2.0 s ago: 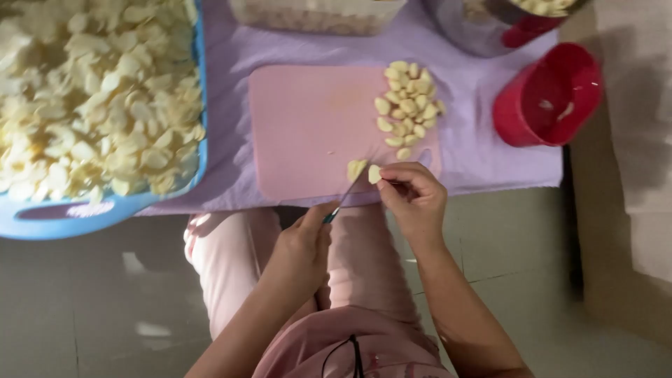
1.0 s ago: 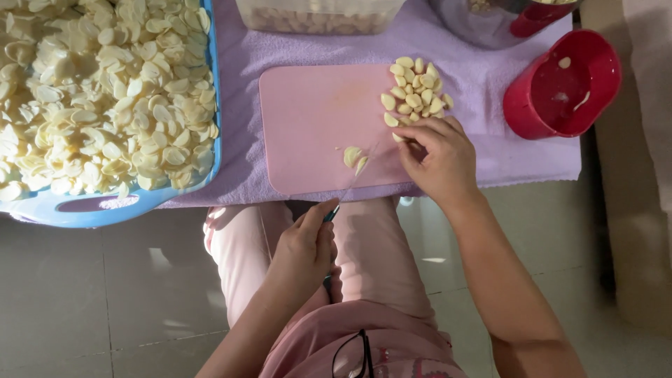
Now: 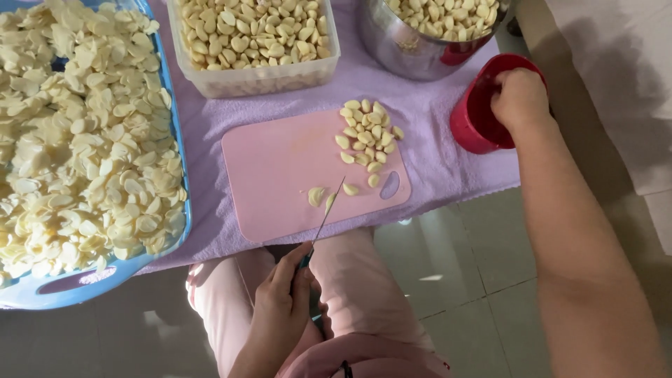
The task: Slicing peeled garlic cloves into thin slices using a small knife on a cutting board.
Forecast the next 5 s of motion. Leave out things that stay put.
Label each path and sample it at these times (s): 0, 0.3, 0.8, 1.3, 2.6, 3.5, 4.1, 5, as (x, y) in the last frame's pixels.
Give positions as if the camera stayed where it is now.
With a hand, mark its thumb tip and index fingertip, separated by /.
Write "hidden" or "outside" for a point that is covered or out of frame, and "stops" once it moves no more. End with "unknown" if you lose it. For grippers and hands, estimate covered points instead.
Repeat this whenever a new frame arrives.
peeled garlic clove: (351, 189) (351, 189) (351, 189) (351, 189) (340, 196) (336, 202) stops
right hand: (503, 93)/(492, 87) (491, 107)/(483, 90) (509, 113)/(507, 102) (526, 53)/(525, 46) (345, 202)/(339, 189) (340, 207)/(343, 199) stops

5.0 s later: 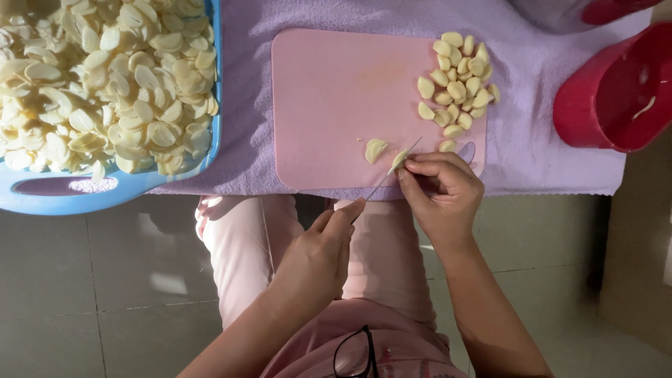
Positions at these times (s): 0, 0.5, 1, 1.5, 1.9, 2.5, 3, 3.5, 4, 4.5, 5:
small knife with teal handle: (375, 189) (374, 185) (373, 191) (379, 182) (374, 174) (376, 192) (370, 195) (372, 197) (372, 193) (364, 200) (368, 195)
left hand: (345, 231)/(360, 207) (353, 217)/(366, 194) (348, 225)/(359, 203) (349, 224)/(365, 194) (349, 216)/(360, 188) (347, 233)/(362, 206) (340, 241)/(352, 210) (339, 242)/(352, 212) (338, 236)/(355, 209) (328, 260)/(346, 214) (327, 261)/(350, 208)

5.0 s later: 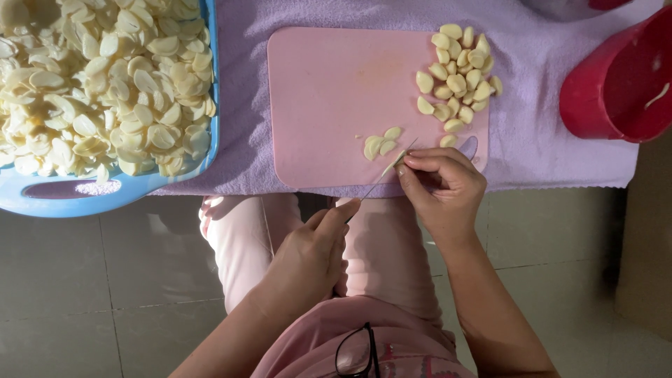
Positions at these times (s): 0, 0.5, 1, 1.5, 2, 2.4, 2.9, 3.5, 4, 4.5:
small knife with teal handle: (369, 192) (371, 185) (370, 195) (369, 196) (374, 187) (371, 184) (372, 194) (374, 189) (380, 180) (370, 188)
left hand: (328, 258)/(351, 205) (338, 235)/(355, 200) (341, 237)/(358, 211) (336, 242)/(350, 211) (335, 236)/(357, 202) (346, 221)/(357, 196) (341, 237)/(356, 212) (345, 231)/(358, 205) (353, 222)/(367, 193) (346, 224)/(357, 197)

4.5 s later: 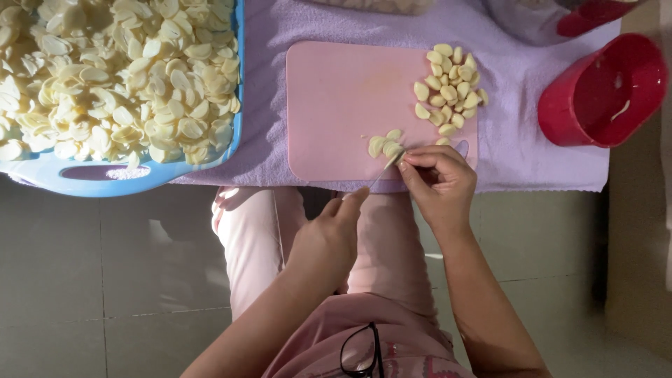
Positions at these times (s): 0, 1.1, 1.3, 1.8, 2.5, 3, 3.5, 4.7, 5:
small knife with teal handle: (374, 183) (377, 186) (378, 183) (385, 174) (376, 190) (374, 191) (378, 185) (375, 183) (367, 180)
peeled garlic clove: (398, 156) (402, 157) (402, 156) (402, 154) (402, 158) (402, 158) (403, 157) (396, 160) (452, 119)
right hand: (399, 163)/(405, 158) (399, 163)/(408, 158) (400, 164)/(409, 157) (399, 165)/(408, 157) (398, 163)/(409, 160) (403, 164)/(409, 159) (399, 163)/(409, 160) (391, 169)/(398, 167) (451, 127)/(467, 112)

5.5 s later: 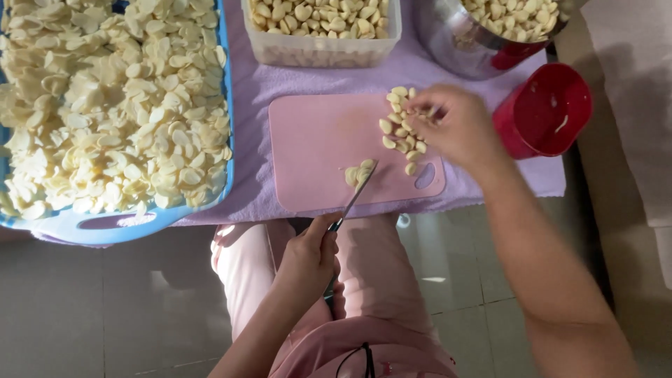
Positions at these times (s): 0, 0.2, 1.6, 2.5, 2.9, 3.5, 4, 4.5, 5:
peeled garlic clove: (388, 143) (389, 143) (376, 185) stops
left hand: (330, 237)/(341, 217) (329, 240)/(340, 219) (342, 238)/(349, 216) (337, 247)/(347, 225) (336, 247)/(345, 226) (329, 270)/(341, 230) (326, 282)/(342, 228) (328, 267)/(348, 218) (340, 243)/(348, 217)
right hand: (415, 120)/(409, 105) (391, 151)/(387, 139) (375, 189)/(379, 181) (381, 189)/(380, 185) (380, 188)/(379, 185) (384, 188)/(383, 187) (384, 187)/(384, 188) (382, 187)/(384, 188) (376, 186)/(380, 186)

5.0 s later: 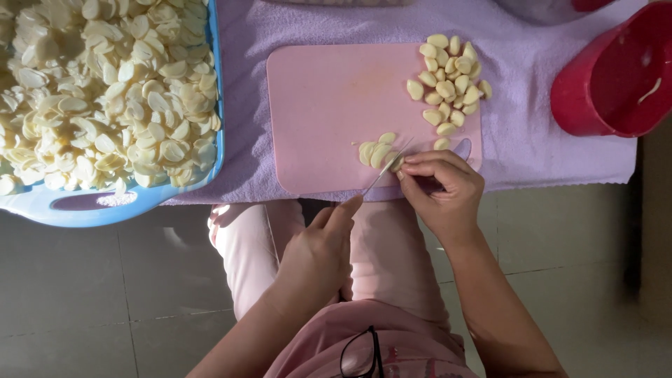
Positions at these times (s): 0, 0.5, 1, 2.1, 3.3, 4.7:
small knife with teal handle: (370, 187) (372, 200) (375, 196) (374, 186) (372, 192) (372, 195)
left hand: (349, 230)/(360, 202) (331, 268)/(355, 216) (331, 256)/(360, 210) (349, 232)/(359, 202) (332, 256)/(354, 208) (330, 269)/(354, 210)

